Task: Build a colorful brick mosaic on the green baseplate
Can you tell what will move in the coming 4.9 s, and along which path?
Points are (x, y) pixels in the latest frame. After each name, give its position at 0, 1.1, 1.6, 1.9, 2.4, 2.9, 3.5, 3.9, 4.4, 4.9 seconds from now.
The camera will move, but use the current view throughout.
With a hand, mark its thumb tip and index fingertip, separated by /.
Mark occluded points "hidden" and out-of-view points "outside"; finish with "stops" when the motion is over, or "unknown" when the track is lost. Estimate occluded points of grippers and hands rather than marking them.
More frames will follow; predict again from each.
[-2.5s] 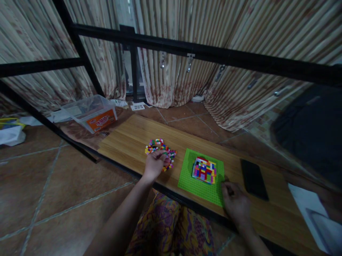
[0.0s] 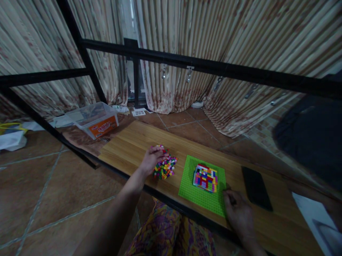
pile of small colorful bricks: (166, 164) (160, 159) stops

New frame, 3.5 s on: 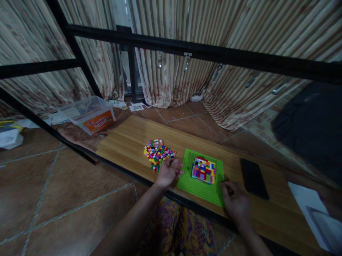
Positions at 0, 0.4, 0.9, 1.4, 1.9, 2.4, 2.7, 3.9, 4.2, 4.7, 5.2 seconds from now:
left hand: (180, 159)/(178, 162) (179, 160)/(179, 162) (176, 160)/(179, 160) (178, 162)/(176, 157) (172, 154)/(171, 152) (175, 155)/(173, 154) (174, 155)/(174, 154) (176, 160)/(179, 163) (175, 161)/(178, 159) (173, 161)/(178, 164) (178, 157)/(176, 158)

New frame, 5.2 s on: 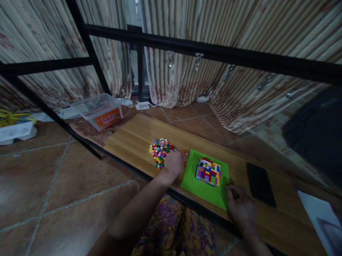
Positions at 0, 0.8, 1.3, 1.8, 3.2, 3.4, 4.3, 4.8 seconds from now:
left hand: (182, 157)/(180, 158) (157, 171)/(155, 165) (160, 168)/(159, 166) (159, 163)/(161, 162) (169, 158)/(169, 156) (165, 158)/(167, 153) (165, 160)/(162, 154) (160, 159)/(163, 154)

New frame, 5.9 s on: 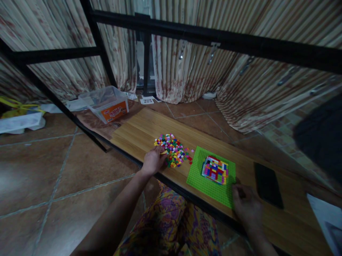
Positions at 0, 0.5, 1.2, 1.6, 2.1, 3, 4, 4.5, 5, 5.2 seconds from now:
left hand: (165, 155)/(165, 153) (166, 153)/(167, 150) (168, 156)/(170, 156) (168, 156)/(168, 158) (169, 153)/(170, 155) (152, 151)/(152, 145) (162, 149)/(163, 146) (157, 150)/(163, 146) (158, 150)/(160, 148) (159, 150)/(158, 149)

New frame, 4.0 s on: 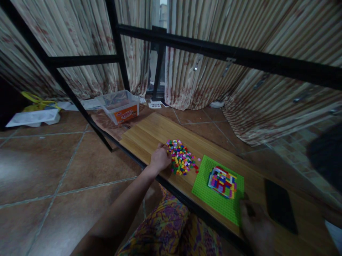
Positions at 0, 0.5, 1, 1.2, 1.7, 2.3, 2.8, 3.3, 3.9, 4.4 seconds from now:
small yellow brick: hidden hidden hidden (163, 154) (168, 152) (171, 155) (171, 155) (169, 153) (168, 153) hidden
left hand: (169, 154)/(170, 151) (164, 155)/(170, 152) (165, 155)/(167, 154) (166, 155)/(165, 154) (173, 155)/(171, 155) (175, 157)/(174, 159) (175, 157)/(175, 159) (173, 155)/(172, 155) stops

